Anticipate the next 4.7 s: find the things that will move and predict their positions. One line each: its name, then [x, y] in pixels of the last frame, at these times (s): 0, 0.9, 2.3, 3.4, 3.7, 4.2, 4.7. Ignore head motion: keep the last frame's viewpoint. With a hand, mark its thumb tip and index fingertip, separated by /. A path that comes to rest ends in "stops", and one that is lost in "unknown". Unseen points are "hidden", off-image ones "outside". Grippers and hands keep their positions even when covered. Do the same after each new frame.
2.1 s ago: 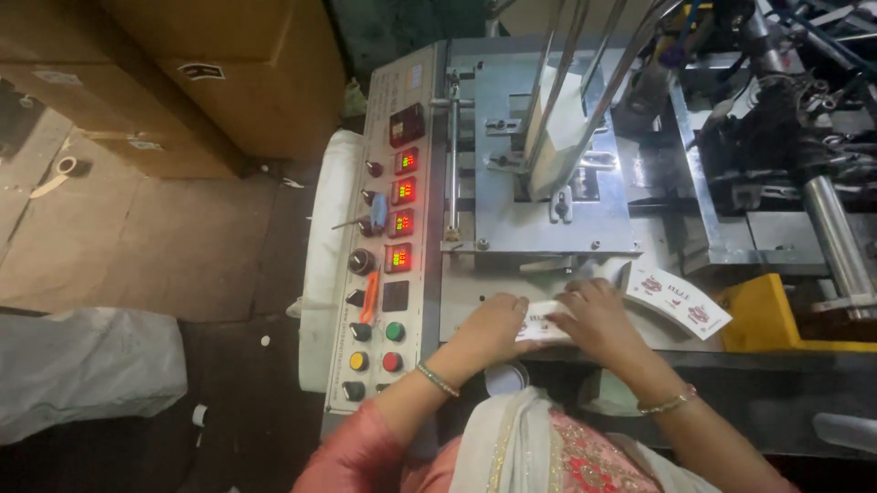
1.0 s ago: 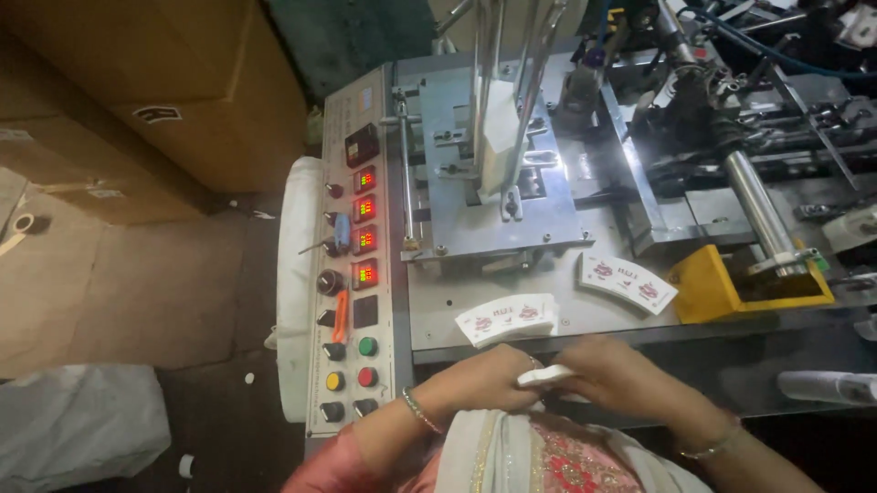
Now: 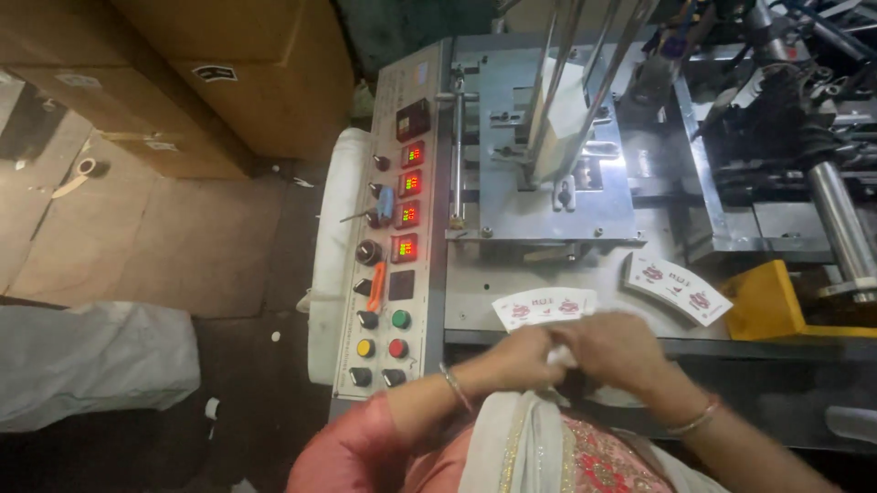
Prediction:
stack of printed paper cup blanks: [544, 307] [554, 319] [537, 224] hidden hidden hidden hidden
left hand: [561, 371]/[570, 350] [536, 336]/[544, 305] [578, 273]/[569, 196] [493, 263]/[493, 262] [492, 266]/[493, 265] [568, 163]/[551, 161] [594, 311]/[586, 316]
right hand: [564, 340]/[570, 341] [568, 340]/[564, 304] [571, 285]/[576, 256] unknown

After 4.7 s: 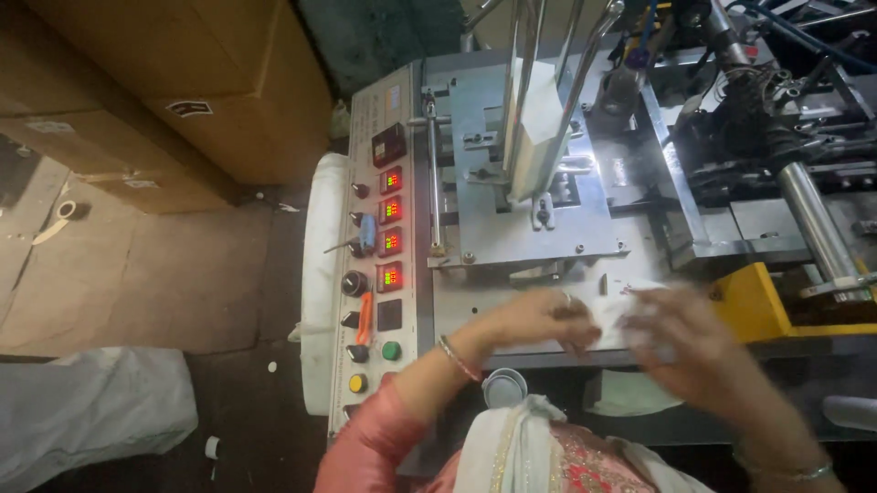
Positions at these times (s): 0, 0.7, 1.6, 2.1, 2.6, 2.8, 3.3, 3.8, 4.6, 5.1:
stack of printed paper cup blanks: [623, 318] [585, 344] [583, 266] [591, 257] [612, 336] [577, 368] [566, 374] [551, 364] [535, 329] [530, 323]
left hand: [593, 325]/[586, 329] [591, 362]/[588, 351] [555, 290]/[567, 276] [562, 290]/[573, 273] [590, 348]/[594, 333] [575, 382]/[583, 362] [566, 395]/[565, 370] [557, 380]/[563, 364] [526, 309]/[516, 301] [560, 383]/[563, 372]
right hand: [632, 343]/[634, 319] [598, 351]/[598, 338] [594, 379]/[587, 364] [589, 371]/[578, 365] [625, 366]/[634, 319] [609, 374]/[595, 354] [577, 388]/[557, 354] [550, 346]/[560, 348] [646, 317]/[645, 299] [592, 399]/[588, 372]

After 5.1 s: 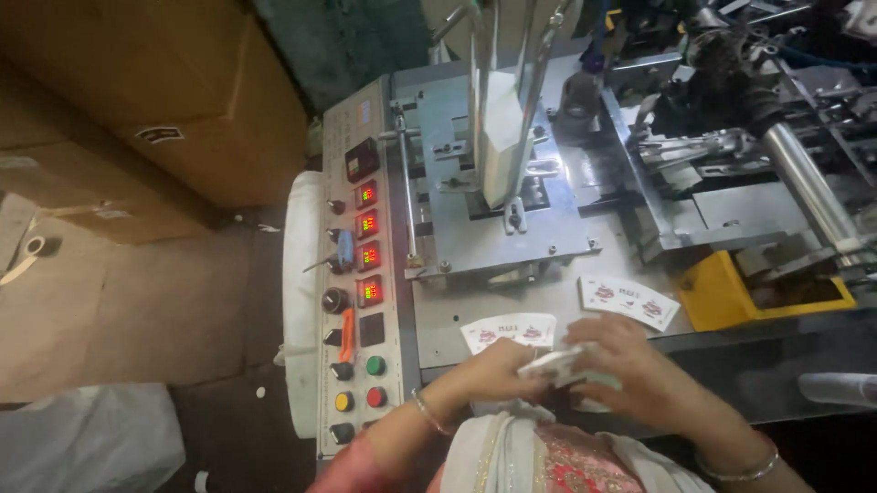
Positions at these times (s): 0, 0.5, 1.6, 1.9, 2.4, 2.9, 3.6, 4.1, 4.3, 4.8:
stack of printed paper cup blanks: [628, 301] [628, 301] [628, 301] [628, 301] [628, 301] [628, 301] [628, 301] [628, 301] [603, 295] [574, 345]
stack of printed paper cup blanks: [510, 331] [510, 331] [519, 331] [517, 330] [508, 329] [508, 329] [508, 329] [526, 330] [527, 328] [507, 308]
thin bundle of paper cup blanks: [555, 364] [548, 392] hidden hidden hidden hidden hidden hidden hidden hidden
thin bundle of paper cup blanks: hidden hidden hidden hidden [554, 367] [555, 401] [539, 341] hidden hidden hidden
left hand: [547, 387]/[549, 376] [556, 419]/[555, 403] [514, 349]/[501, 318] [516, 339]/[504, 313] [560, 385]/[557, 384] [552, 420]/[550, 408] [527, 359]/[529, 348] [508, 336]/[497, 311] [506, 323]/[497, 304] [548, 360]/[555, 354]
right hand: [578, 399]/[571, 373] [581, 421]/[563, 399] [560, 315]/[558, 304] [618, 318]/[612, 296] [576, 405]/[567, 383] [586, 424]/[565, 398] [572, 351]/[549, 330] [559, 319]/[559, 307] [611, 317]/[623, 303] [563, 375]/[570, 360]

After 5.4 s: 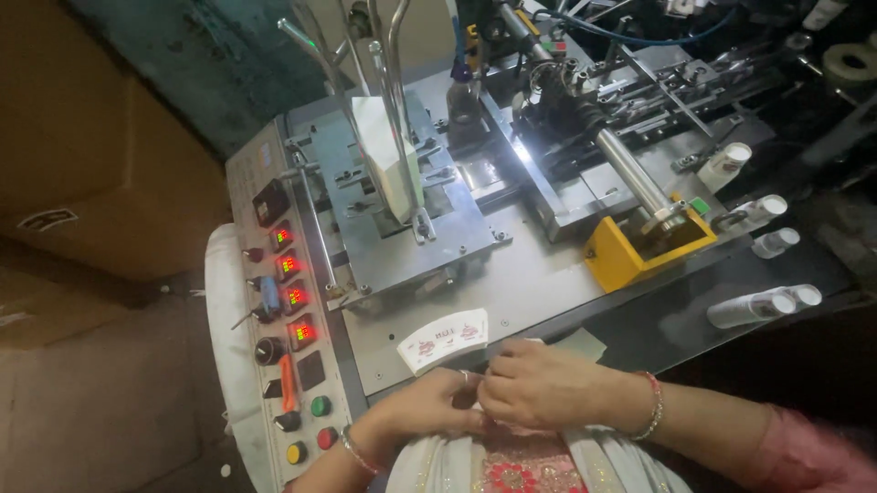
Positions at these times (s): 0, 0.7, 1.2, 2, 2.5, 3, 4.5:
stack of printed paper cup blanks: [444, 340] [444, 340] [483, 381] [469, 368] [476, 359] [452, 328] hidden
left hand: [486, 422]/[492, 407] [456, 397]/[455, 374] [474, 404]/[458, 366] [473, 382]/[460, 352] [446, 376]/[454, 353] [463, 311]/[425, 258] [422, 249]/[414, 236]
right hand: [512, 414]/[499, 397] [499, 382]/[469, 365] [494, 398]/[477, 349] [479, 382]/[461, 334] [505, 377]/[483, 335] [464, 337]/[459, 335] [550, 345]/[547, 319]

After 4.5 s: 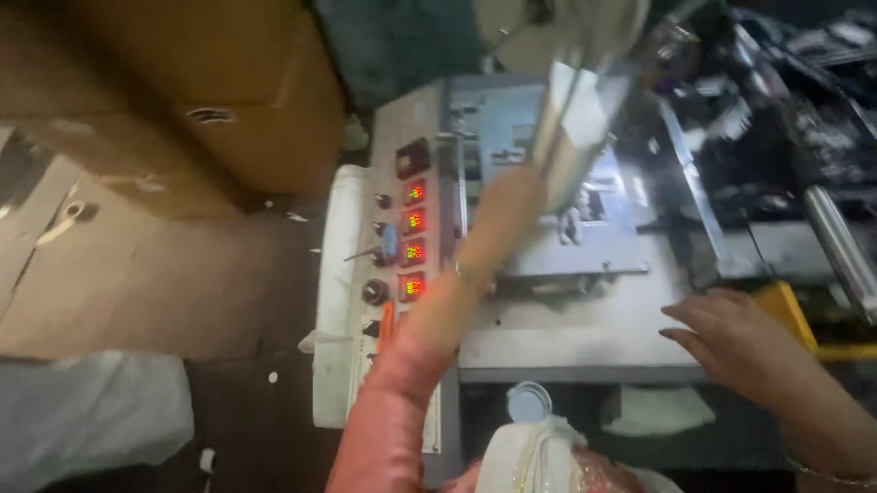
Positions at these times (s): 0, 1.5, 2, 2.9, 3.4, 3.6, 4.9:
thick stack of paper cup blanks: hidden [782, 406] outside outside outside stops
thin bundle of paper cup blanks: hidden hidden hidden hidden hidden [726, 322] [706, 409]
left hand: [548, 199]/[542, 183] [659, 410]/[642, 403] [733, 428]/[734, 358] [699, 351]/[728, 325] [649, 362]/[646, 361] [665, 375]/[669, 379] [656, 412]/[656, 409]
right hand: [667, 336]/[669, 309] [686, 402]/[708, 384] [794, 417]/[813, 369] [789, 367]/[794, 358] [710, 332]/[723, 316] [726, 362]/[737, 348] [717, 356]/[709, 349]

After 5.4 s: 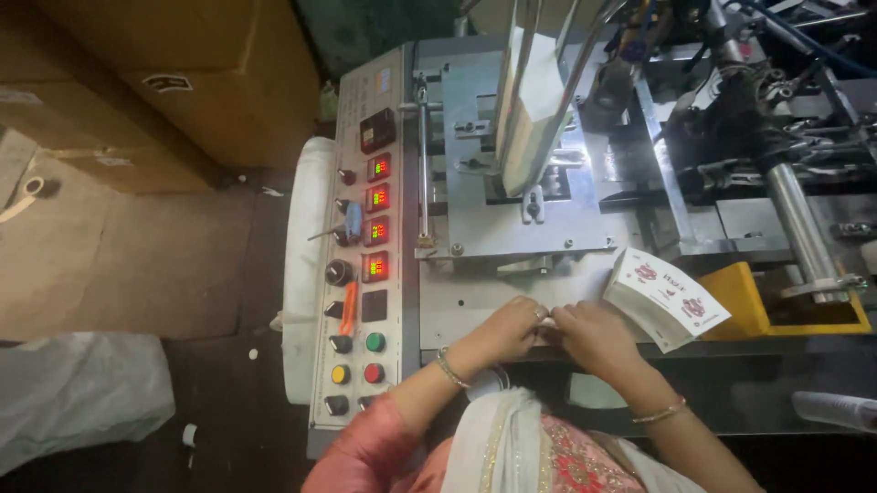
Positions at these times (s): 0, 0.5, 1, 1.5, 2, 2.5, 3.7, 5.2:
thin bundle of paper cup blanks: [548, 323] [558, 347] [552, 351] [566, 332] [534, 321] [530, 323] hidden [546, 294]
thin bundle of paper cup blanks: hidden hidden hidden hidden hidden [575, 366] [551, 317] hidden
left hand: [541, 333]/[541, 327] [557, 386]/[558, 375] [556, 368]/[558, 345] [555, 329]/[550, 336] [517, 300]/[503, 299] [560, 382]/[565, 373] [546, 338]/[541, 322] [526, 285]/[515, 263]
right hand: [557, 334]/[562, 327] [575, 375]/[567, 360] [556, 332]/[575, 339] [580, 324]/[584, 312] [656, 300]/[671, 279] [593, 391]/[588, 355] [588, 324]/[557, 289] unknown

